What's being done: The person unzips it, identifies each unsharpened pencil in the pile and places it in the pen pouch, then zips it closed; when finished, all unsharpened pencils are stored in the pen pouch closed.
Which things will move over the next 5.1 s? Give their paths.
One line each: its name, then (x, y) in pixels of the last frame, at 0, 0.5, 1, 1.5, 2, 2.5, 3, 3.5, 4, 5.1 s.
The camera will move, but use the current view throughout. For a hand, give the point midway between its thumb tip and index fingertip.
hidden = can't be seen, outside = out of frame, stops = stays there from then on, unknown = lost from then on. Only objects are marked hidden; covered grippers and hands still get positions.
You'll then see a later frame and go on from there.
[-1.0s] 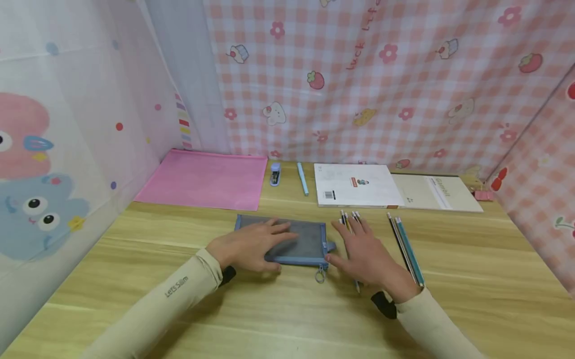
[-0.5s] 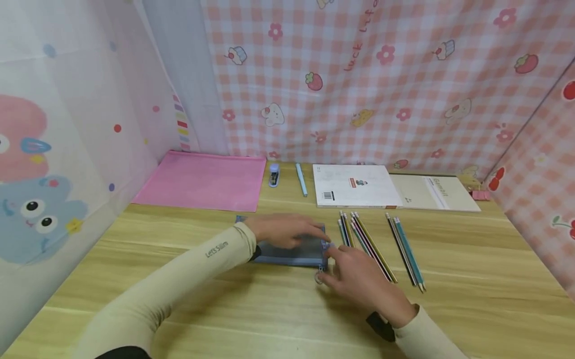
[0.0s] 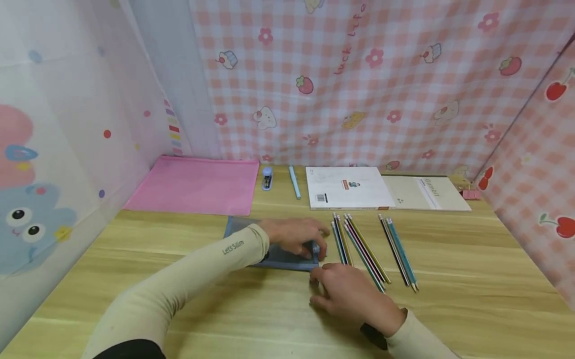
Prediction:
blue mesh pen pouch: (277, 251) (266, 273) (279, 261) (273, 258) (271, 234) (277, 246) (289, 247) (279, 244) (274, 250) (271, 249)
yellow unsharpened pencil: (343, 242) (343, 242) (343, 242) (343, 242) (343, 242) (343, 242) (343, 242) (343, 242) (343, 242) (339, 221)
left hand: (313, 255) (308, 227) (297, 208) (295, 205) (277, 179) (293, 201) (304, 219) (290, 215) (291, 222) (287, 216)
right hand: (310, 286) (314, 239) (308, 210) (299, 223) (300, 290) (306, 277) (304, 281) (303, 256) (347, 249) (336, 236)

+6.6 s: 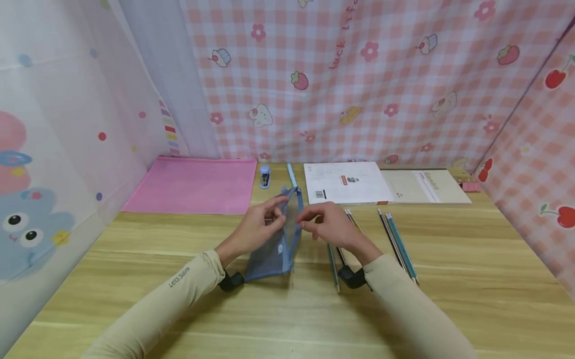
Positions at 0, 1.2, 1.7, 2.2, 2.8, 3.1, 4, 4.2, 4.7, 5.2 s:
dark blue unsharpened pencil: (341, 254) (341, 240) (313, 205) (295, 202) hidden hidden hidden hidden hidden hidden
black unsharpened pencil: (363, 244) (363, 244) (363, 244) (363, 244) (363, 244) (363, 244) (365, 244) (364, 243) (357, 231) (316, 208)
right hand: (297, 223) (332, 241) (307, 210) (290, 220) (303, 218) (347, 229) (359, 247) (358, 245) (347, 228) (309, 209)

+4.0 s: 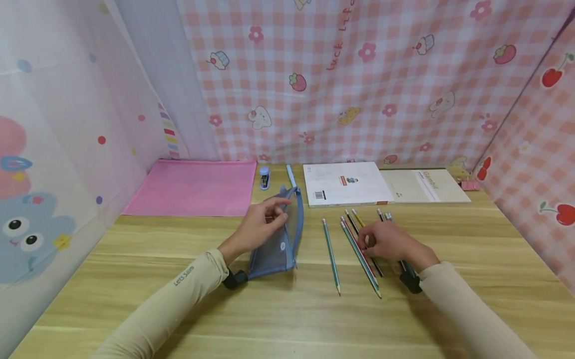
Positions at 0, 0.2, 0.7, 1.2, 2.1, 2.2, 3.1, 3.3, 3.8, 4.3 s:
black unsharpened pencil: (364, 243) (363, 242) (356, 231) (314, 208) hidden hidden hidden hidden hidden hidden
yellow unsharpened pencil: (359, 219) (359, 219) (359, 219) (359, 219) (359, 219) (359, 219) (370, 238) (359, 230) (329, 202) (301, 204)
right hand: (359, 247) (358, 245) (347, 228) (309, 209) (312, 216) (333, 213) (367, 238) (361, 237) (324, 203) (290, 224)

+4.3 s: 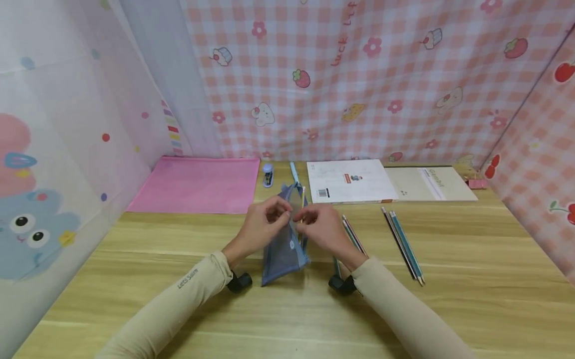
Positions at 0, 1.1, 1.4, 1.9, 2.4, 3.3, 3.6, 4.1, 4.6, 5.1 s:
blue mesh pen pouch: (284, 242) (283, 240) (283, 240) (283, 241) (282, 241) (285, 245) (286, 243) (288, 232) (285, 230) (288, 208)
dark brown unsharpened pencil: (398, 243) (398, 243) (399, 245) (394, 246) (370, 224) (299, 238) hidden hidden hidden hidden
left hand: (290, 212) (289, 214) (290, 216) (290, 216) (290, 215) (294, 214) (291, 212) (288, 206) (287, 212) (288, 242)
right hand: (293, 222) (383, 224) (383, 237) (380, 236) (360, 214) (292, 221) (296, 220) (301, 255) (300, 244) (293, 233)

